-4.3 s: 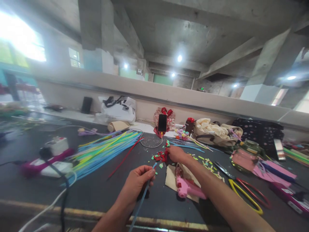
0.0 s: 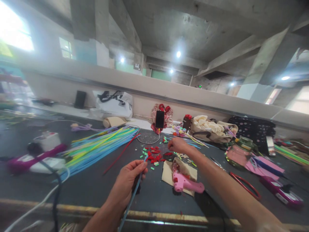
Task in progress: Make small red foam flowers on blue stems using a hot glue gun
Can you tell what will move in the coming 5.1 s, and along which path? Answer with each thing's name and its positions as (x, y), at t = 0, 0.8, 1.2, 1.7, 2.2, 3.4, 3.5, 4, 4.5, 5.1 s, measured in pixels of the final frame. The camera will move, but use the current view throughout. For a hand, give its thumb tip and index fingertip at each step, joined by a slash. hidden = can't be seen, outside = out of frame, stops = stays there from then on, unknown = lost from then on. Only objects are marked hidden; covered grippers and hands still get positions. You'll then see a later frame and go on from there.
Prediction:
left hand: (148, 164)/(145, 167) (149, 164)/(145, 166) (148, 164)/(145, 167) (143, 161)/(141, 164) (140, 161)/(138, 162) (143, 162)/(141, 164) stops
right hand: (168, 150)/(167, 148) (166, 147)/(166, 147) (166, 147)/(166, 147) (160, 156)/(162, 158) (161, 155)/(160, 153) (160, 152)/(160, 150) (163, 151)/(163, 149) (165, 147)/(165, 144) (163, 148)/(162, 146) (163, 146)/(162, 145)

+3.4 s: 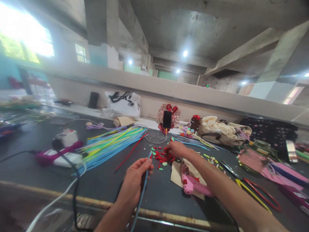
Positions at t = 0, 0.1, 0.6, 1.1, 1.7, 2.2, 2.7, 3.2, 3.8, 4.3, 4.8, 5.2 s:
blue pipe-cleaner stem: (142, 191) (142, 192) (143, 190) (143, 189) (143, 192) (142, 194) (142, 196) (140, 197) (143, 201) (144, 203) (150, 201) (153, 200)
small red foam piece: hidden hidden hidden hidden hidden hidden hidden (163, 154) (159, 162) (159, 166) (164, 175) (165, 174)
left hand: (153, 161)/(151, 163) (153, 161)/(151, 163) (154, 161)/(151, 163) (153, 161)/(151, 164) (154, 161)/(151, 164) (153, 161)/(152, 163) (154, 161)/(153, 164) (152, 160)/(150, 160) (157, 166)/(155, 167) (158, 167)/(157, 172) (162, 173)/(161, 180) (163, 173)/(164, 181)
right hand: (168, 152)/(168, 150) (171, 151)/(171, 149) (173, 147)/(173, 144) (171, 148)/(170, 146) (171, 146)/(170, 145) (170, 143)/(169, 143) (167, 145)/(166, 144) (165, 154)/(162, 154) (164, 165)/(159, 167) (162, 168)/(161, 167) (165, 174)/(166, 179) (168, 172)/(168, 179)

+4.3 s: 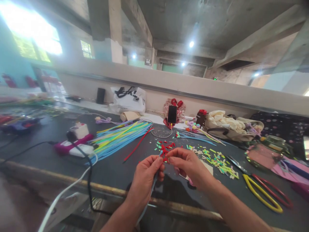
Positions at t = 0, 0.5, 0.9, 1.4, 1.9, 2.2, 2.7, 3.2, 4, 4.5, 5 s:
blue pipe-cleaner stem: (152, 191) (158, 190) (160, 189) (163, 189) (167, 194) (167, 196) (144, 195) (144, 194) (165, 188) (168, 186) (168, 186)
pink hot glue gun: (193, 182) (193, 182) (193, 182) (193, 182) (193, 182) (193, 182) (193, 182) (193, 182) (193, 182) (193, 182) (226, 173)
small red foam piece: (165, 159) (170, 166) (172, 166) (172, 164) (180, 173) (178, 175) (171, 172) (166, 170) hidden hidden hidden
small red foam piece: hidden hidden hidden hidden (177, 166) (179, 170) (169, 166) (160, 163) (172, 158) hidden hidden
left hand: (164, 159)/(163, 164) (168, 165)/(168, 171) (170, 165)/(170, 173) (170, 164)/(169, 173) (178, 172)/(174, 180) (179, 177)/(176, 182) (158, 168)/(154, 169) (160, 169)/(157, 170) (172, 169)/(172, 169) (180, 162)/(178, 166) (183, 162)/(181, 166)
right hand: (169, 160)/(167, 159) (172, 166)/(172, 171) (174, 164)/(174, 171) (182, 159)/(175, 163) (181, 169)/(180, 176) (180, 173)/(178, 180) (170, 169)/(166, 170) (173, 172)/(169, 172) (164, 178)/(161, 186) (206, 182)/(202, 166) (208, 173)/(203, 171)

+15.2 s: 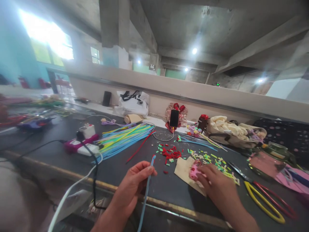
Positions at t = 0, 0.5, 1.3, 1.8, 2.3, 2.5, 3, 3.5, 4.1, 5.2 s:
blue pipe-cleaner stem: (146, 194) (141, 194) (149, 194) (153, 192) (158, 194) (161, 197) (163, 199) (162, 200) (161, 199) (155, 192)
small red foam piece: (166, 172) (162, 170) (164, 179) (168, 179) (188, 168) (187, 170) (184, 178) (184, 181) (182, 182) (177, 173)
small red foam piece: (155, 157) (157, 159) hidden hidden (178, 173) (182, 179) (185, 184) (185, 186) (183, 185) hidden
left hand: (155, 168)/(153, 173) (156, 169)/(152, 172) (165, 173)/(161, 175) (166, 171)/(163, 177) (173, 177)/(175, 187) (177, 181)/(177, 192) (180, 187)/(178, 199) (181, 186)/(178, 200) (179, 184)/(178, 198) (179, 173)/(179, 181)
right hand: (197, 174)/(194, 172) (169, 171)/(167, 174) (167, 175)/(170, 186) (173, 182)/(172, 185) (191, 169)/(189, 172) (191, 170)/(189, 173) (188, 177)/(188, 181) (189, 179)/(187, 185) (188, 184)/(186, 185) (183, 175)/(180, 176)

